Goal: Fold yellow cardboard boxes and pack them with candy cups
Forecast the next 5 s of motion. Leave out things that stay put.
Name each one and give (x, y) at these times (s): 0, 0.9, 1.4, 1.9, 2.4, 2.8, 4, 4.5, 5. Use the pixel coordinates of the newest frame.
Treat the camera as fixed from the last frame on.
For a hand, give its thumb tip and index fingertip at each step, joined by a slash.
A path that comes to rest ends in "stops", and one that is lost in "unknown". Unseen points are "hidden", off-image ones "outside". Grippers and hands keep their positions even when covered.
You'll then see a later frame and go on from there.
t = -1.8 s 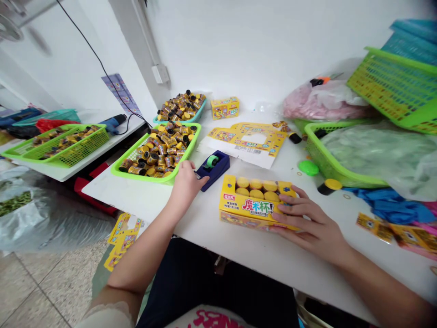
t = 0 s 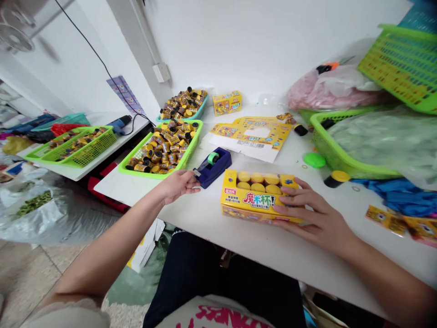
filled yellow candy box: (259, 196) (255, 199) (255, 199) (251, 194) (253, 194) (254, 191) (254, 104) (255, 102) (256, 100)
strip of clear tape: (196, 176) (205, 207) (254, 230) (253, 212) (250, 207) hidden hidden hidden hidden
left hand: (199, 171)/(197, 177) (206, 214)/(206, 211) (257, 234)/(258, 239) (258, 212)/(263, 223) (255, 206)/(252, 211) (210, 198)/(201, 198) unknown
right hand: (280, 216)/(276, 210) (287, 211)/(278, 205) (262, 226)/(262, 229) (257, 208)/(261, 209) (256, 201)/(254, 197) (254, 208)/(254, 189) (254, 93)/(258, 92) unknown

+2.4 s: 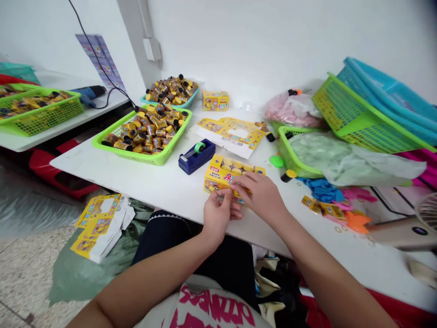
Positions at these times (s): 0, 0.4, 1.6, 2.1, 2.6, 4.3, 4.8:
filled yellow candy box: (232, 179) (233, 177) (240, 108) (241, 106) stops
yellow folding cardboard box with window: (231, 134) (231, 134) (231, 134) (231, 134) (227, 134) (238, 208) (240, 196)
left hand: (233, 188)/(229, 193) (197, 179)/(187, 180) unknown
right hand: (234, 184)/(233, 181) (232, 189)/(233, 175) (241, 97)/(245, 97) unknown

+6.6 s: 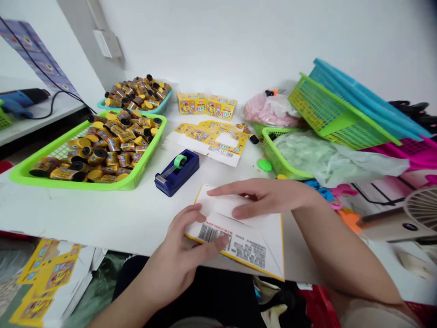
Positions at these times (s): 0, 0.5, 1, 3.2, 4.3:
yellow folding cardboard box with window: (239, 230) (237, 221) (234, 222) (241, 206) (233, 207)
left hand: (189, 243)/(226, 240) (210, 238)/(213, 241) (199, 236)/(222, 239) (194, 233)/(185, 166) (189, 253)/(193, 196)
right hand: (236, 213)/(207, 194) (239, 219)/(212, 205) (224, 210)/(204, 198) (266, 262)/(255, 190) (262, 255)/(273, 238)

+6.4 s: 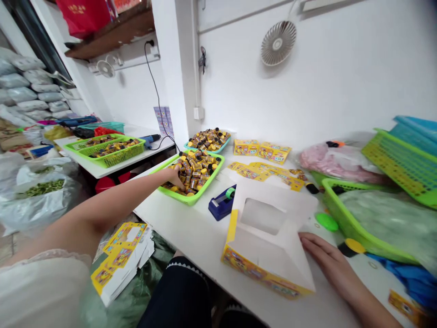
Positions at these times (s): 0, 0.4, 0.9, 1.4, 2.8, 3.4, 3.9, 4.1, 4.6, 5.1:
handful of yellow candy cups: hidden hidden hidden hidden hidden (178, 178) (177, 165) (177, 158) (246, 216) (234, 216)
left hand: (187, 192)/(181, 166) (185, 191)/(180, 167) (185, 182)/(185, 177) (186, 181)/(186, 176) (183, 181)/(184, 177) (184, 183)/(184, 179) unknown
right hand: (302, 239)/(295, 240) (301, 238)/(294, 242) (297, 240)/(289, 242) (298, 240)/(291, 243) (299, 243)/(288, 242) (298, 243)/(288, 243) (298, 243)/(289, 243) (307, 237)/(300, 237) (249, 242)/(257, 209) (246, 220)/(235, 201)

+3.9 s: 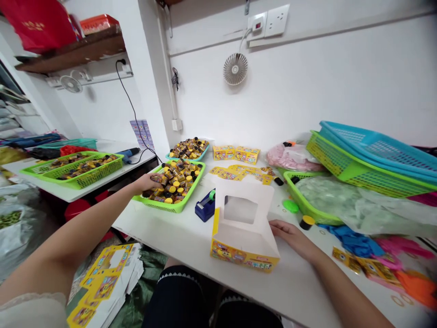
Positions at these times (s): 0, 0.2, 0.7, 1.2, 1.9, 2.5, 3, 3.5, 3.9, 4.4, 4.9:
handful of yellow candy cups: (161, 177) (160, 170) (220, 207) (211, 208) (179, 202) (173, 213) (180, 213) (197, 208) (184, 216) (188, 222) (190, 223)
right hand: (268, 225)/(263, 229) (273, 220)/(270, 222) (226, 228)/(229, 202) (224, 213)/(214, 199) (221, 224)/(220, 215) (198, 223)/(203, 212) (187, 233)/(189, 196) (216, 209)/(205, 196) (241, 228)/(241, 228) (237, 230)/(241, 223) (228, 238)/(237, 231)

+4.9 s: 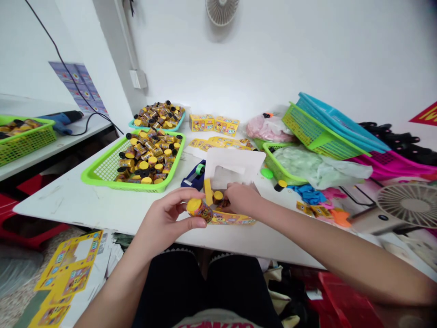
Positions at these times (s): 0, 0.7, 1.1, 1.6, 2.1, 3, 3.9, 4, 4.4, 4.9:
handful of yellow candy cups: (200, 210) (221, 200) (243, 192) (241, 193) (239, 195) (239, 195) (239, 195) (239, 195) hidden hidden
handful of yellow candy cups: hidden hidden hidden hidden (151, 171) (151, 173) (193, 196) (196, 197) (197, 195) (194, 185)
left hand: (205, 222)/(204, 196) (218, 211)/(223, 193) (240, 200)/(247, 187) (251, 191)/(256, 190) (157, 184)/(156, 165) (152, 183)/(157, 178) (176, 182)/(182, 167) (175, 185)/(179, 166) (189, 199)/(192, 183) (185, 189)/(185, 163)
right hand: (222, 210)/(228, 202) (222, 198)/(223, 191) (271, 155)/(274, 162) (257, 177)/(248, 177) (253, 178)/(242, 179) (253, 181)/(244, 181) (192, 219)/(197, 185) (195, 215)/(200, 185) (217, 194)/(206, 174) (212, 182)/(210, 168)

